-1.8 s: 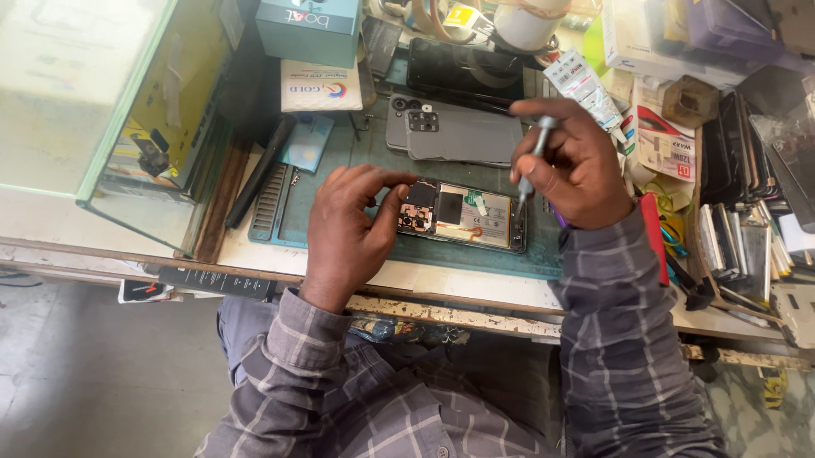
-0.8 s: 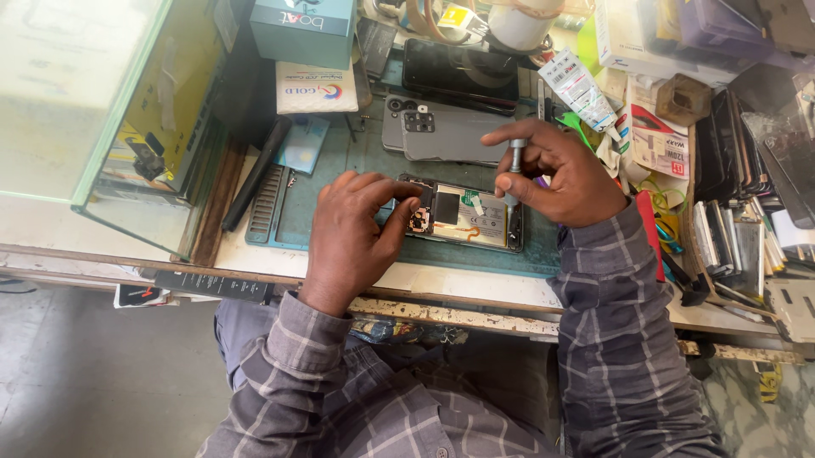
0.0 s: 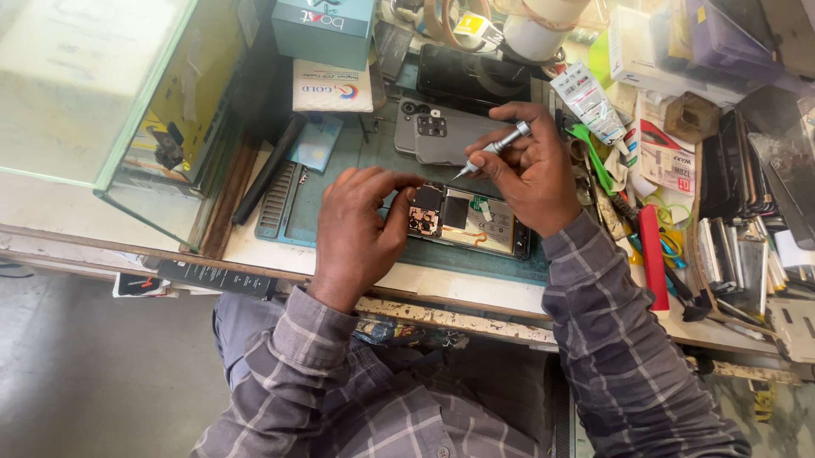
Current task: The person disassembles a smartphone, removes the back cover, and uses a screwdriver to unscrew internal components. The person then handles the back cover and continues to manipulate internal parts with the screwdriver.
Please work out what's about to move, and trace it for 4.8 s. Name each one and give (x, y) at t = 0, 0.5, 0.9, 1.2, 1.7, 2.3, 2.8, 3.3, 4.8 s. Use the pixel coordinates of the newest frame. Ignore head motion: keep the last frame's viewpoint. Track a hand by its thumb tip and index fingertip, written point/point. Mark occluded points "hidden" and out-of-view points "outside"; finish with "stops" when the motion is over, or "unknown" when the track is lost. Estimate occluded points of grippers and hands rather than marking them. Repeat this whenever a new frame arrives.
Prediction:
silver-blue precision screwdriver: (493, 149) (489, 150) (492, 150) (488, 163) (487, 168) (491, 166) (489, 167) (492, 164) (482, 173)
left hand: (408, 190)/(418, 186) (406, 188)/(417, 183) (413, 190)/(416, 183) (436, 209)/(420, 203) (428, 205)/(427, 199) (433, 202)/(429, 194) (430, 202)/(429, 193) (428, 203)/(429, 194) (428, 212)/(427, 205)
right hand: (477, 157)/(495, 115) (472, 158)/(487, 117) (475, 160)/(492, 114) (476, 174)/(496, 133) (477, 183)/(492, 146) (482, 181)/(500, 146) (480, 182)/(499, 145) (487, 177)/(501, 136) (475, 189)/(487, 124)

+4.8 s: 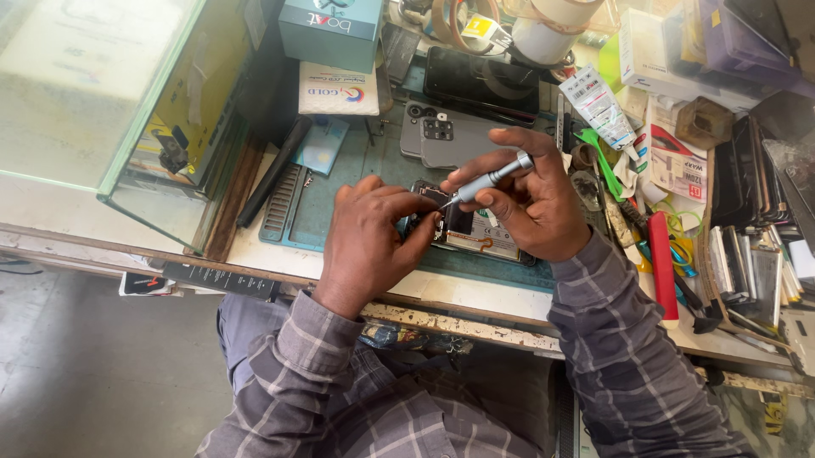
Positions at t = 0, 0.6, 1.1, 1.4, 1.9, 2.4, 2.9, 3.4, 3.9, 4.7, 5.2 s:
silver-blue precision screwdriver: (488, 181) (485, 167) (482, 167) (471, 166) (481, 161) (472, 164) (474, 159) (475, 165) (545, 147) (521, 196) (528, 187)
left hand: (432, 218)/(432, 211) (416, 203)/(424, 164) (417, 206)/(424, 173) (415, 207)/(424, 171) (419, 208)/(426, 179) (420, 208)/(427, 187) stops
right hand: (481, 196)/(495, 131) (470, 177)/(485, 132) (463, 180)/(479, 131) (461, 177)/(462, 123) (460, 172)/(468, 120) (461, 176)/(460, 124) (468, 172)/(470, 111) (458, 179)/(463, 124) (527, 151)/(550, 88) (507, 212)/(493, 165) (515, 200)/(508, 146)

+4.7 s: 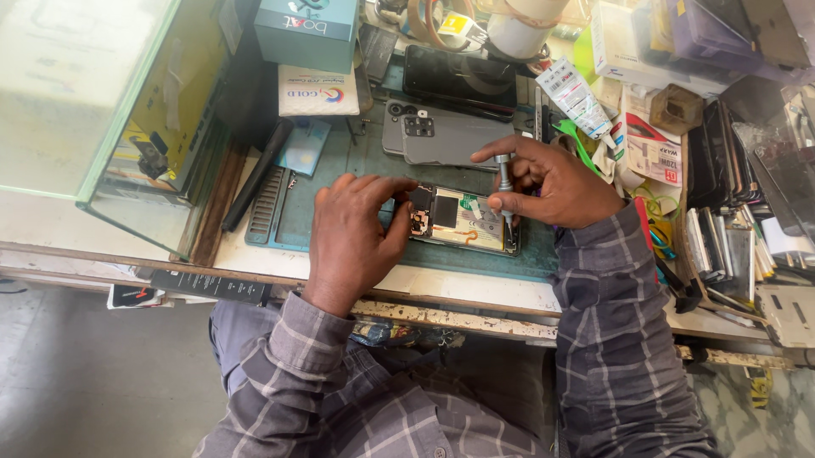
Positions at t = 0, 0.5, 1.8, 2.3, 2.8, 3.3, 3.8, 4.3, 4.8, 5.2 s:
silver-blue precision screwdriver: (504, 187) (510, 177) (468, 173) (465, 175) (456, 181) stops
left hand: (406, 205)/(410, 188) (405, 205)/(410, 188) (415, 207)/(416, 205) (391, 183)/(404, 170) (392, 184)/(404, 173) (386, 182)/(401, 168) (388, 183)/(403, 171) (390, 185)/(403, 179) stops
right hand: (491, 204)/(475, 158) (498, 191)/(488, 139) (462, 189)/(484, 149) (451, 194)/(465, 146) (440, 203)/(444, 152) (444, 204)/(437, 152) (447, 203)/(446, 151) (447, 199)/(442, 149) (436, 206)/(440, 145) (443, 202)/(438, 147)

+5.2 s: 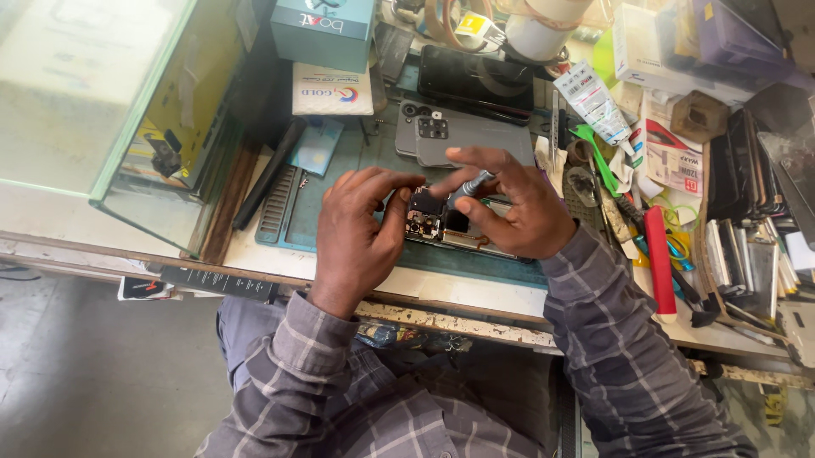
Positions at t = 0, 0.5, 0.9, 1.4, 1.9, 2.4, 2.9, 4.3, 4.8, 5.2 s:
silver-blue precision screwdriver: (467, 188) (473, 182) (475, 181) (532, 187) (532, 182) (491, 173) (482, 175) (449, 143) (445, 145) (441, 149)
left hand: (405, 188)/(419, 182) (409, 186)/(426, 179) (413, 186)/(427, 178) (424, 198)/(429, 190) (425, 200)/(428, 190) (444, 234)/(436, 210) (432, 218)/(423, 214) (401, 197)/(401, 158) stops
right hand: (458, 207)/(455, 152) (456, 211)/(454, 146) (458, 208)/(460, 141) (518, 205)/(505, 152) (515, 196)/(506, 143) (484, 188)/(493, 126) (479, 191)/(486, 142) (442, 164)/(440, 109) (438, 163)/(436, 112) (429, 169)/(423, 116)

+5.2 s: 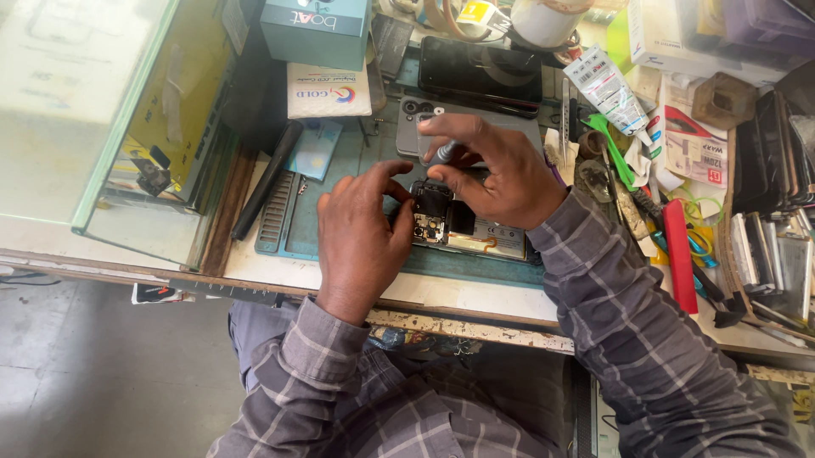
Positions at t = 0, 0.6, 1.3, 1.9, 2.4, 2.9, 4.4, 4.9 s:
silver-blue precision screwdriver: (444, 154) (443, 152) (446, 150) (445, 157) (553, 174) (549, 193) (544, 194) (487, 190)
left hand: (404, 204)/(407, 169) (406, 206)/(406, 195) (410, 205)/(408, 197) (408, 206)/(409, 195) (406, 206)/(403, 202) (406, 206)/(404, 202) (409, 205)/(406, 199) (450, 250)/(448, 232)
right hand: (433, 175)/(424, 121) (432, 165)/(422, 109) (437, 166)/(429, 98) (434, 175)/(423, 118) (545, 189)/(538, 123) (539, 210)/(526, 155) (533, 210)/(522, 154) (477, 211)/(484, 142)

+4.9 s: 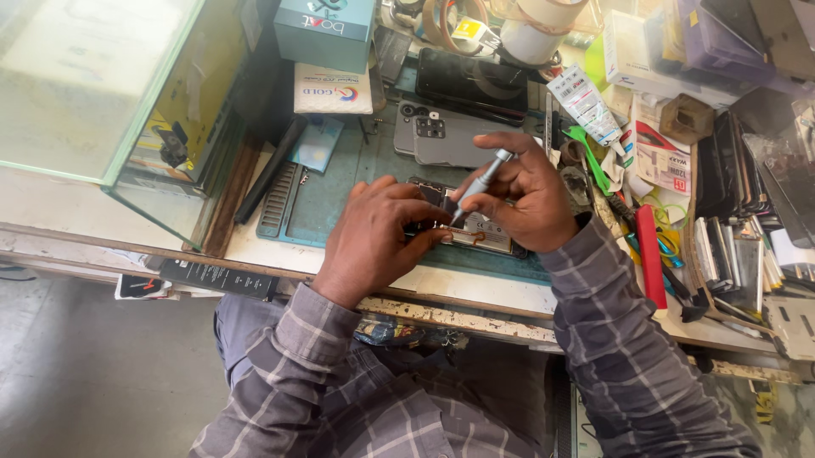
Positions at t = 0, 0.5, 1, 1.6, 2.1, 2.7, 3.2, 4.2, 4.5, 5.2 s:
silver-blue precision screwdriver: (480, 184) (498, 167) (479, 181) (483, 183) (479, 175) (435, 177) (430, 182) stops
left hand: (445, 240)/(442, 224) (438, 205)/(417, 206) (420, 188)/(407, 209) (427, 195)/(411, 205) (394, 165)/(412, 173) (376, 160)/(390, 145) stops
right hand: (471, 204)/(478, 140) (484, 182)/(517, 130) (470, 195)/(502, 166) (469, 199)/(495, 168) (472, 190)/(497, 146) (424, 204)/(421, 146) (420, 207)/(416, 155) (425, 208)/(416, 150) (420, 209)/(409, 156) (421, 204)/(412, 157)

